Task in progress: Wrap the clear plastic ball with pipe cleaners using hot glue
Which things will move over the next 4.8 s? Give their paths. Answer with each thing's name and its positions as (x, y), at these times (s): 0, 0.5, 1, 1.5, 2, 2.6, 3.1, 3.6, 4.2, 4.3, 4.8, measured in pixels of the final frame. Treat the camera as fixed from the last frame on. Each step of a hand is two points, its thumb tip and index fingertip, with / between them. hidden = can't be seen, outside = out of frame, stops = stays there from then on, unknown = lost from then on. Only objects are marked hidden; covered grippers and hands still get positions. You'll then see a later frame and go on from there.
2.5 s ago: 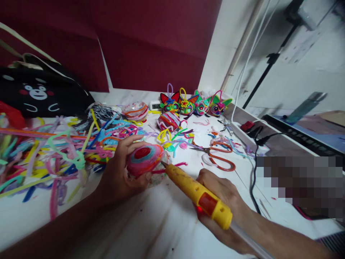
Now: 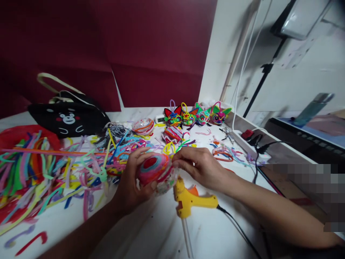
plastic ball wrapped with colorful pipe cleaners: (156, 171) (167, 158) (167, 158) (164, 163) (162, 165) (160, 167) (163, 170) (167, 178) (165, 171) (165, 169) (167, 158)
left hand: (157, 178)/(151, 154) (167, 164)/(162, 141) (165, 162)/(161, 140) (168, 167)/(162, 147) (165, 168)/(160, 149) (160, 169)/(158, 150) (163, 176)/(159, 152) (166, 186)/(165, 152) (162, 178)/(156, 144) (160, 177)/(155, 144) (160, 168)/(152, 147)
right hand: (173, 162)/(173, 169) (184, 146)/(186, 154) (183, 146)/(183, 153) (178, 152)/(179, 158) (176, 157)/(176, 163) (174, 158)/(176, 164) (171, 167)/(178, 163) (179, 182)/(180, 156) (177, 162)/(171, 150) (176, 160)/(171, 148) (178, 150)/(176, 140)

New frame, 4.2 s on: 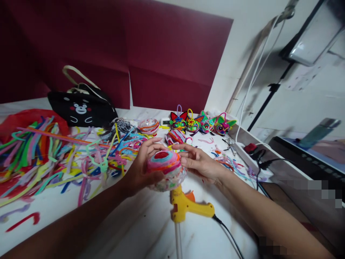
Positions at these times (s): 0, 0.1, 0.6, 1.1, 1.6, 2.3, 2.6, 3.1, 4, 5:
plastic ball wrapped with colorful pipe cleaners: (166, 168) (166, 167) (170, 156) (165, 157) (163, 157) (162, 157) (161, 159) stops
left hand: (163, 174)/(161, 141) (161, 172)/(159, 141) (162, 163)/(156, 144) (167, 167)/(156, 141) (167, 166)/(158, 143) (171, 164)/(162, 144) (170, 165)/(161, 145) (171, 167)/(163, 148) (170, 167)/(164, 149) (168, 163)/(163, 148)
right hand: (179, 161)/(173, 149) (178, 158)/(174, 148) (181, 150)/(179, 141) (176, 156)/(182, 139) (172, 167)/(175, 147) (171, 161)/(179, 154) (173, 167)/(176, 159) (173, 169)/(178, 166) (173, 168)/(178, 163) (193, 216)/(183, 200)

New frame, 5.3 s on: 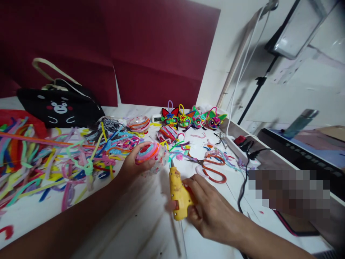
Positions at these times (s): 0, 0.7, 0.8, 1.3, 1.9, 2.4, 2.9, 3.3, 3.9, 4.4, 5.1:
plastic ball wrapped with colorful pipe cleaners: (150, 156) (156, 162) (156, 162) (157, 163) (159, 165) (159, 165) (160, 167) (161, 168) (158, 166) stops
yellow hot glue gun: (180, 195) (194, 199) (195, 199) (196, 200) (195, 203) (195, 202) (198, 204) (198, 203) (198, 199) (198, 200) (198, 203)
left hand: (156, 159)/(151, 145) (163, 167)/(158, 148) (163, 167)/(158, 148) (163, 169)/(160, 150) (165, 168)/(163, 152) (165, 169)/(164, 153) (165, 170)/(164, 154) (165, 173)/(165, 155) stops
right hand: (194, 208)/(180, 188) (191, 206)/(185, 196) (190, 208)/(185, 198) (188, 213)/(187, 204) (189, 211)/(186, 202) (189, 208)/(186, 201) (190, 212)/(188, 204) (189, 216)/(187, 203) (192, 209)/(191, 201) (192, 210)/(192, 203) (190, 214)/(192, 209)

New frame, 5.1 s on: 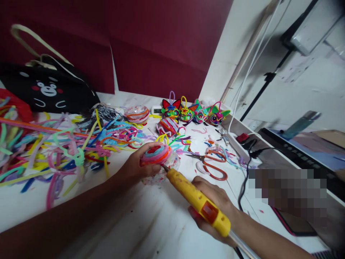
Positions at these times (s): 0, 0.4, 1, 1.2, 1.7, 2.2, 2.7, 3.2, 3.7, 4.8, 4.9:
plastic ball wrapped with colorful pipe cleaners: (158, 160) (157, 159) (157, 160) (157, 160) (156, 159) (156, 159) (155, 157) (152, 152) (153, 154) (157, 156) (157, 157)
yellow hot glue gun: (199, 201) (200, 197) (199, 199) (200, 197) (201, 195) (201, 194) (206, 191) (182, 196) (180, 210) stops
left hand: (163, 167)/(163, 147) (163, 166)/(161, 145) (164, 168)/(162, 147) (163, 167)/(162, 147) (163, 167)/(162, 146) (162, 167)/(161, 146) (161, 166)/(159, 144) (158, 158)/(153, 138) (161, 164)/(154, 137) (163, 168)/(157, 137) (164, 170)/(158, 139)
right hand: (191, 212)/(193, 208) (192, 206)/(195, 200) (191, 215)/(195, 205) (193, 209)/(196, 202) (195, 202)/(196, 200) (196, 201)/(196, 199) (198, 192)/(199, 193) (188, 207)/(182, 192) (164, 179)/(172, 173) (162, 172)/(175, 175) (164, 172)/(175, 177)

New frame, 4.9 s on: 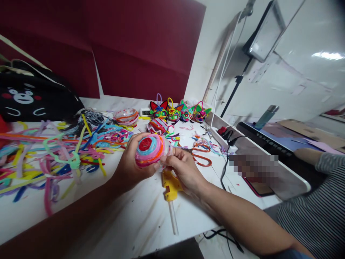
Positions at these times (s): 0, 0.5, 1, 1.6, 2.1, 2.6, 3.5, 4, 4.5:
plastic ball wrapped with colorful pipe cleaners: (151, 150) (155, 151) (155, 152) (158, 149) (153, 153) (156, 149) (162, 143) (135, 125) (136, 141)
left hand: (158, 161)/(150, 136) (159, 161)/(151, 139) (159, 161)/(151, 139) (161, 165)/(151, 132) (147, 138)/(152, 132) (136, 133)/(155, 134) (145, 140)/(158, 136) (119, 124)/(128, 115) unknown
right hand: (158, 159)/(168, 164) (162, 162)/(166, 161) (160, 163)/(167, 163) (162, 166)/(167, 162) (154, 174)/(166, 173) (156, 170)/(166, 169) (178, 141)/(176, 147) (183, 138)/(182, 140) (180, 143)/(181, 149)

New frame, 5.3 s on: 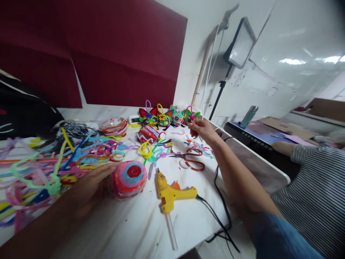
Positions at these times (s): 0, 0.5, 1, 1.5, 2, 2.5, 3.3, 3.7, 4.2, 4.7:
plastic ball wrapped with colorful pipe cleaners: (129, 179) (129, 181) (131, 186) stops
light pink pipe cleaner: hidden hidden hidden (127, 145) (122, 142) (126, 151) (128, 148) (128, 159) (129, 157) (133, 164)
left hand: (122, 167)/(125, 162) (121, 170)/(122, 170) (117, 176)/(122, 184) (114, 182)/(122, 183) (108, 157)/(110, 151) (116, 163)/(116, 166) (117, 163)/(117, 165) (115, 166)/(118, 164) (112, 163)/(118, 159) (115, 168)/(124, 163)
right hand: (187, 120)/(187, 124) (180, 127)/(184, 130) (148, 145)/(143, 148) (120, 154)/(120, 149) (124, 134)/(126, 135) (131, 144)/(132, 143) (136, 152)/(134, 142) (137, 164)/(141, 162) (140, 155)/(143, 152) (150, 163)/(147, 158)

